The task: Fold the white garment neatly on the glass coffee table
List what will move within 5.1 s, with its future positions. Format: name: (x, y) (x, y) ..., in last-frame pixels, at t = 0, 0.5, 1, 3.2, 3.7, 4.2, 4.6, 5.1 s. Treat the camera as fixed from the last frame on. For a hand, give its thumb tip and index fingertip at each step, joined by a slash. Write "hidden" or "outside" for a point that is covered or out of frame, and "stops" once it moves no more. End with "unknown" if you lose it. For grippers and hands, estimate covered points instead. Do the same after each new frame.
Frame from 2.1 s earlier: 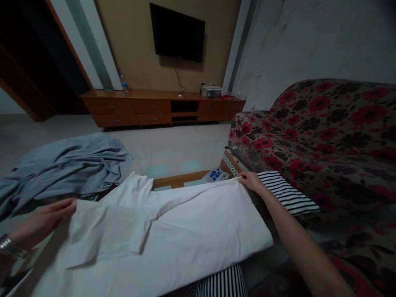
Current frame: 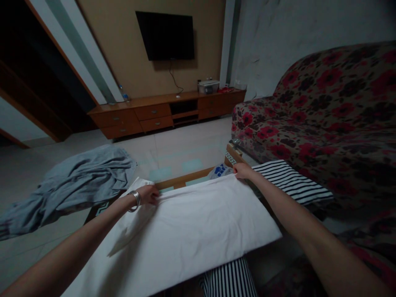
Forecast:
white T-shirt: (183, 232) (177, 235) (145, 277) outside (179, 241) (182, 210) (176, 210) (176, 210)
right hand: (237, 175)/(235, 174) (254, 172)/(251, 172) (359, 188)/(330, 186) (287, 245)/(290, 246) (235, 184)/(235, 184) (229, 159)/(229, 158) (205, 173)/(201, 169) (212, 168)/(211, 162)

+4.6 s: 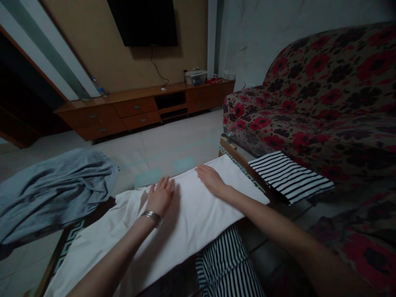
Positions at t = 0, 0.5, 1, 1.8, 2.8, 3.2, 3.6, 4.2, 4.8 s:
white T-shirt: (170, 223) (170, 223) (170, 223) (170, 223) (179, 264) (162, 265) (158, 268) (166, 265) (175, 250)
left hand: (170, 189)/(172, 180) (167, 193)/(163, 183) (163, 194)/(159, 184) (161, 256)/(159, 233) outside outside outside outside outside
right hand: (199, 175)/(195, 171) (206, 167)/(205, 161) (228, 158)/(228, 150) (245, 201)/(240, 191) outside outside outside outside (98, 236)/(105, 230)

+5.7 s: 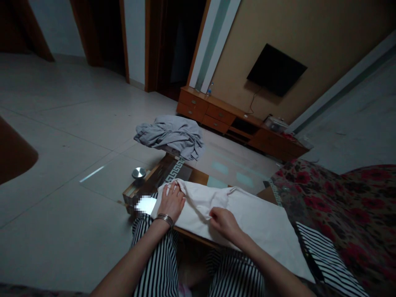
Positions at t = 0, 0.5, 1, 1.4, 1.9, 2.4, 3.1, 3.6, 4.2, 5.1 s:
white T-shirt: (228, 216) (223, 216) (219, 215) (216, 215) (216, 211) (217, 208) (222, 216) (222, 216) (226, 224) (221, 225)
left hand: (184, 198)/(185, 191) (183, 196)/(183, 188) (180, 194)/(181, 188) (181, 194)/(182, 188) (181, 194)/(181, 187) (180, 194)/(180, 186) (182, 196)/(185, 189) (185, 204)/(189, 195) (191, 171)/(190, 174) (192, 176)/(190, 177)

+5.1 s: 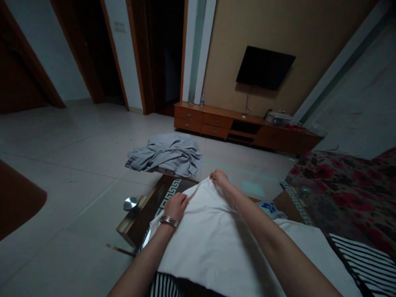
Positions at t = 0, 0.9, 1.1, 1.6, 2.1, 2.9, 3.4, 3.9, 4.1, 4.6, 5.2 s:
white T-shirt: (234, 252) (232, 248) (232, 247) (230, 243) (232, 244) (231, 243) (233, 243) (236, 240) (236, 241) (234, 241) (231, 241)
left hand: (187, 199)/(187, 200) (182, 200)/(183, 189) (187, 195)/(185, 184) (184, 191)/(184, 192) (187, 193)/(186, 192) (184, 193)/(181, 188) (179, 187)/(176, 189) (220, 185)/(226, 183) (233, 188)/(236, 192) (227, 189)/(226, 192) (229, 181)/(230, 179)
right hand: (214, 180)/(210, 178) (212, 180)/(210, 177) (212, 174)/(211, 173) (205, 173)/(202, 172) (207, 175)/(208, 175) (205, 170)/(206, 171) (220, 167)/(218, 167) (238, 192)/(235, 195) (234, 200)/(235, 196) (235, 201)/(236, 194) (236, 199)/(235, 199)

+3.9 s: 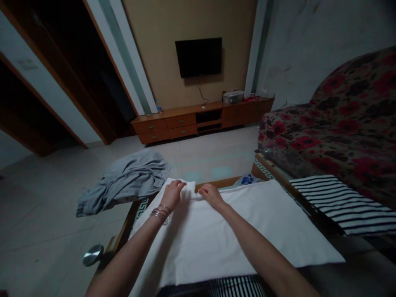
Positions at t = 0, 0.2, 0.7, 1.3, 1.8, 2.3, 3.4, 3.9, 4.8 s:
left hand: (178, 191)/(186, 185) (194, 187)/(199, 188) (187, 191)/(189, 194) (192, 180)/(194, 177) (189, 184)/(188, 185) unknown
right hand: (199, 189)/(199, 193) (197, 198)/(198, 194) (199, 198)/(199, 191) (199, 197)/(200, 196) (201, 194)/(202, 194) (205, 193)/(204, 193) (204, 192)/(204, 193) (204, 191)/(204, 193) (198, 194)/(198, 193)

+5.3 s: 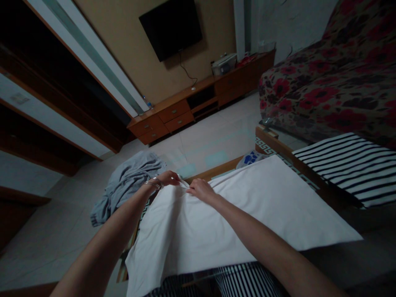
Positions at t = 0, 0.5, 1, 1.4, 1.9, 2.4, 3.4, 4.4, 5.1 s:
white T-shirt: (221, 224) (221, 224) (221, 224) (222, 225) (227, 220) (229, 220) (219, 220) (212, 222) (202, 235)
left hand: (177, 183)/(179, 183) (178, 177)/(181, 177) (175, 177)/(180, 175) (178, 177)/(182, 176) (188, 171)/(186, 167) (168, 176)/(166, 177) (151, 202)/(150, 205) (139, 220)/(139, 222) (136, 226)/(134, 231)
right hand: (187, 191)/(190, 191) (187, 186)/(188, 187) (191, 187)/(190, 185) (190, 188)/(190, 188) (196, 185)/(195, 185) (195, 184)/(193, 180) (190, 184)/(193, 183) (220, 186)/(218, 178) (173, 187)/(176, 185)

